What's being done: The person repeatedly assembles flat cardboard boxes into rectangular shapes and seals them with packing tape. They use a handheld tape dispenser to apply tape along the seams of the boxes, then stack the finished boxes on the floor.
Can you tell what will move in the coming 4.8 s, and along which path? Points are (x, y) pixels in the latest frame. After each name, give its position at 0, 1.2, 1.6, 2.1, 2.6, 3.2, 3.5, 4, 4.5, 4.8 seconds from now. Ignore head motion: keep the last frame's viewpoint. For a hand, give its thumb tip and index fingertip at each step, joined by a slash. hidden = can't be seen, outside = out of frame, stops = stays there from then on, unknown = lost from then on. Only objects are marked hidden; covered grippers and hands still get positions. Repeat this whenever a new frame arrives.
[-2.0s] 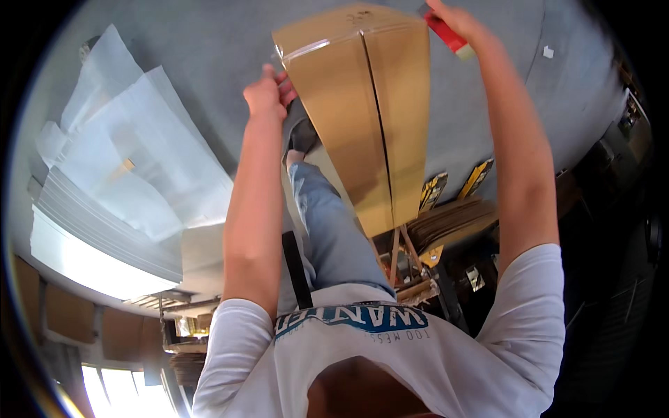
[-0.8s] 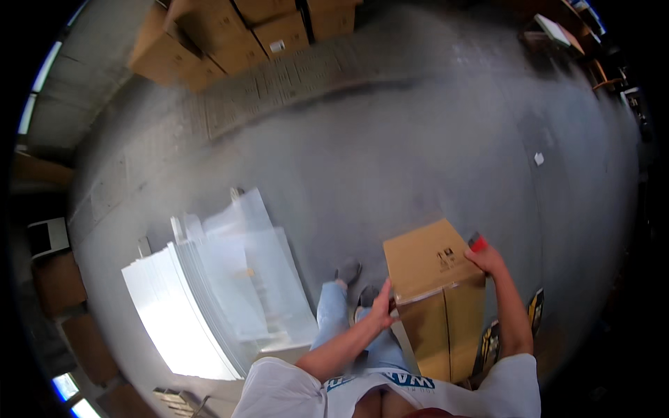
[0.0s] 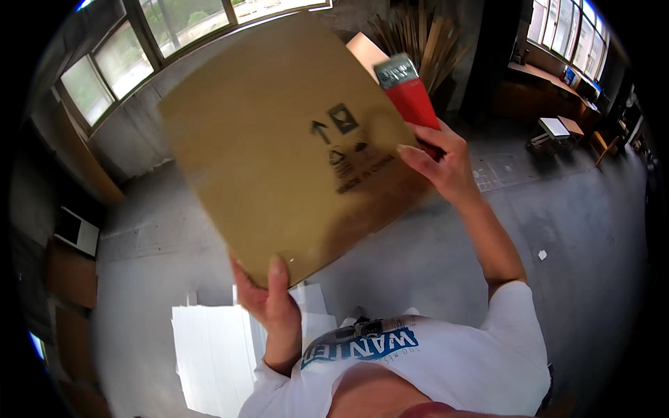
red tape dispenser: (410, 96) hidden (349, 403) outside outside hidden hidden hidden hidden outside
long brown cardboard box: (298, 146) (289, 91) stops
left hand: (274, 260)/(245, 233) (388, 232)/(386, 231) (404, 313)/(407, 311) outside outside unknown
right hand: (403, 152)/(403, 126) (433, 395)/(435, 396) (350, 400)/(348, 400) outside outside unknown

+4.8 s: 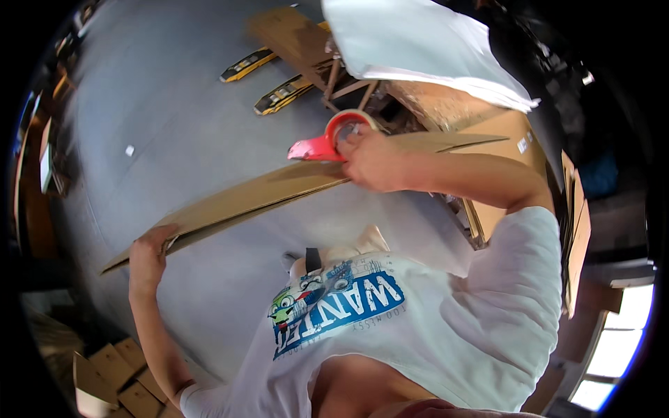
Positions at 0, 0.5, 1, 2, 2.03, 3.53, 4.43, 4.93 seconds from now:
red tape dispenser: (329, 141) (241, 198) (269, 187) (256, 139) (254, 134) (288, 163) (227, 196) (229, 190)
long brown cardboard box: (287, 186) (187, 237) (235, 221) (222, 231) (223, 231) (243, 257) (226, 247) (219, 246)
left hand: (162, 241)/(168, 223) (213, 234)/(208, 246) (221, 223)/(218, 228) (231, 271)/(231, 271) (234, 281)/(234, 281) (238, 294)/(225, 303) (248, 266)/(242, 271) (239, 263)/(227, 266)
right hand: (359, 177)/(365, 166) (251, 213)/(253, 208) (282, 199)/(276, 192) (262, 154)/(264, 147) (260, 151)/(262, 143) (287, 182)/(285, 171) (238, 197)/(231, 198) (241, 199)/(236, 198)

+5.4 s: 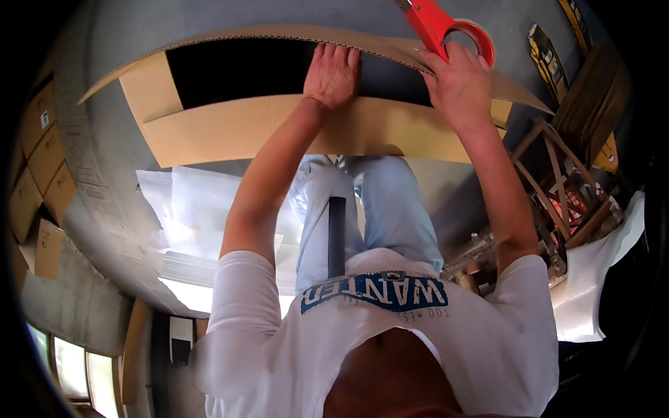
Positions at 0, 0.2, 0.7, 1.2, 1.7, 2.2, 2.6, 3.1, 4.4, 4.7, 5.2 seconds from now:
red tape dispenser: (444, 29) (455, 16) (466, 34) outside (471, 19) (496, 40) (498, 65) (474, 51) (463, 45) (404, 93) (358, 121)
long brown cardboard box: (314, 94) (317, 92) (326, 87) (328, 90) (330, 87) (334, 102) (332, 90) (326, 84) (324, 91) stops
left hand: (356, 71)/(357, 46) (365, 62)/(366, 34) (369, 44)/(367, 27) (397, 52)/(395, 48) (405, 45)/(413, 31) (439, 65)/(443, 55) (416, 90)/(420, 74) (369, 115)/(387, 81) (315, 73)/(322, 50) (309, 74)/(323, 54) (308, 73)/(324, 56)
right hand: (427, 73)/(425, 55) (435, 55)/(432, 34) (436, 60)/(435, 34) (425, 31)/(433, 18) (462, 8)/(462, 2) (479, 47)/(487, 43) (462, 74)/(460, 59) (452, 74)/(445, 53) (432, 51)/(445, 32) (385, 104)/(421, 83) (345, 140)/(372, 117)

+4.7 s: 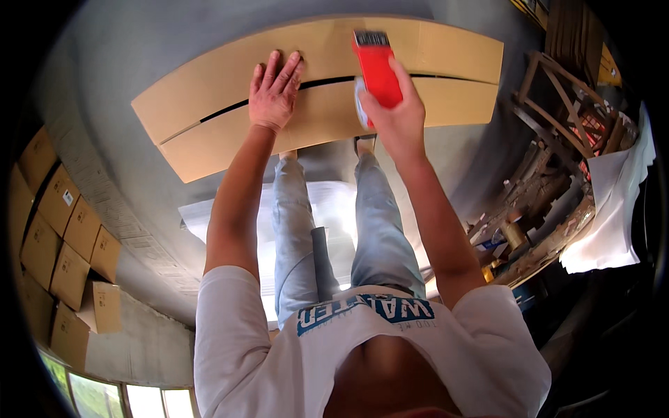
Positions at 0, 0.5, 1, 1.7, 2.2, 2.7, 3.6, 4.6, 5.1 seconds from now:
red tape dispenser: (376, 73) (352, 109) (363, 150) (339, 173) (226, 145) (207, 121) (385, 85) (498, 86) (499, 115)
long brown cardboard box: (319, 89) (322, 90) (321, 91) (307, 82) (307, 82) (307, 82) (327, 100) (387, 73) (368, 65)
left hand: (296, 82)/(300, 62) (294, 82)/(302, 63) (307, 78)/(307, 56) (269, 106)/(297, 122) (158, 167)/(163, 161) (169, 130)/(171, 133) (233, 82)/(195, 82) (482, 98)/(490, 87) (471, 92)/(476, 83)
right hand: (363, 89)/(389, 58) (346, 130)/(364, 101) (350, 160)/(365, 143) (360, 195)/(340, 161) (260, 150)/(212, 143) (232, 127)/(200, 115) (412, 99)/(387, 77) (503, 100)/(503, 94) (506, 109)/(504, 102)

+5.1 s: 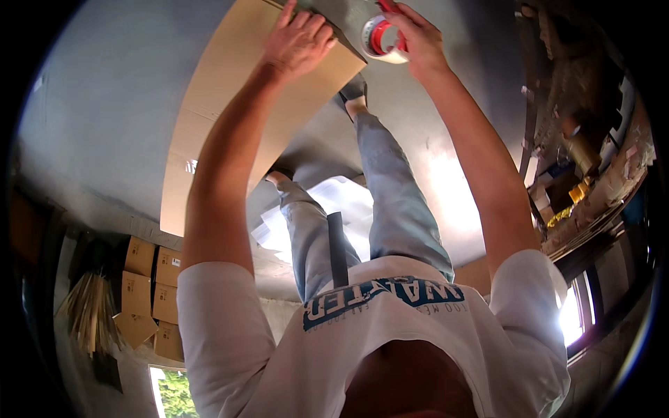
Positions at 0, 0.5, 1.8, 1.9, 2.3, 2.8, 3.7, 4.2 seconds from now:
red tape dispenser: (387, 33) (295, 13) (369, 81) (373, 85) (323, 146) (192, 249) (141, 196) (144, 200)
long brown cardboard box: (251, 99) (252, 111) (261, 92) (260, 101) (252, 114) (252, 114) (252, 114) (228, 96)
left hand: (326, 45)/(324, 27) (302, 48)/(260, 31) outside outside (213, 119)/(241, 110) (197, 245)/(200, 236) (211, 231)/(220, 231) (189, 223)/(191, 217)
right hand: (385, 18)/(382, 8) (265, 3)/outside (346, 69)/(355, 70) (351, 76)/(359, 69) (351, 169)/(315, 138) (195, 245)/(183, 254) (149, 203)/(143, 190) (162, 205)/(157, 192)

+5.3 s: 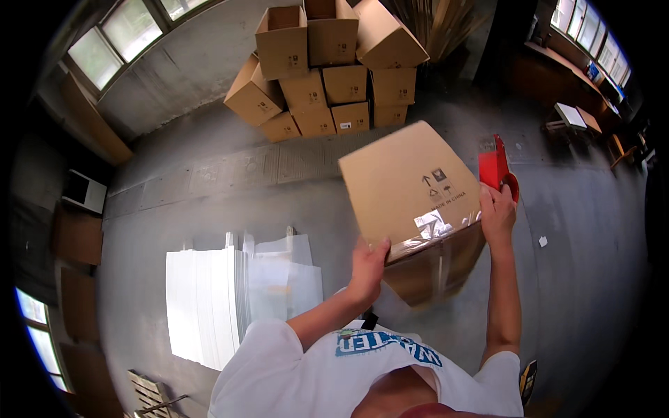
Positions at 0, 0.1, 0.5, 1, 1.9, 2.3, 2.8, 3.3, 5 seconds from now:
red tape dispenser: (495, 169) (479, 135) (250, 13) (199, 17) (247, 35) (236, 40) (244, 25) (257, 17) (323, 243)
long brown cardboard box: (416, 209) (382, 173) (200, 126) (124, 127) (247, 86) (253, 76) (253, 55) (262, 48) hidden
left hand: (386, 239)/(382, 230) (359, 233)/(349, 217) (198, 195)/(187, 189) (141, 143)/(138, 139) (208, 100)/(217, 99) (217, 94)/(224, 94) (244, 106)/(245, 109) (235, 87)/(236, 90) (406, 173)/(404, 173)
right hand: (484, 191)/(481, 188) (469, 162)/(464, 154) (254, 53)/(247, 45) (198, 46)/(192, 37) (242, 47)/(241, 42) (227, 42)/(236, 40) (246, 29)/(248, 30) (256, 24)/(259, 24) (319, 229)/(328, 232)

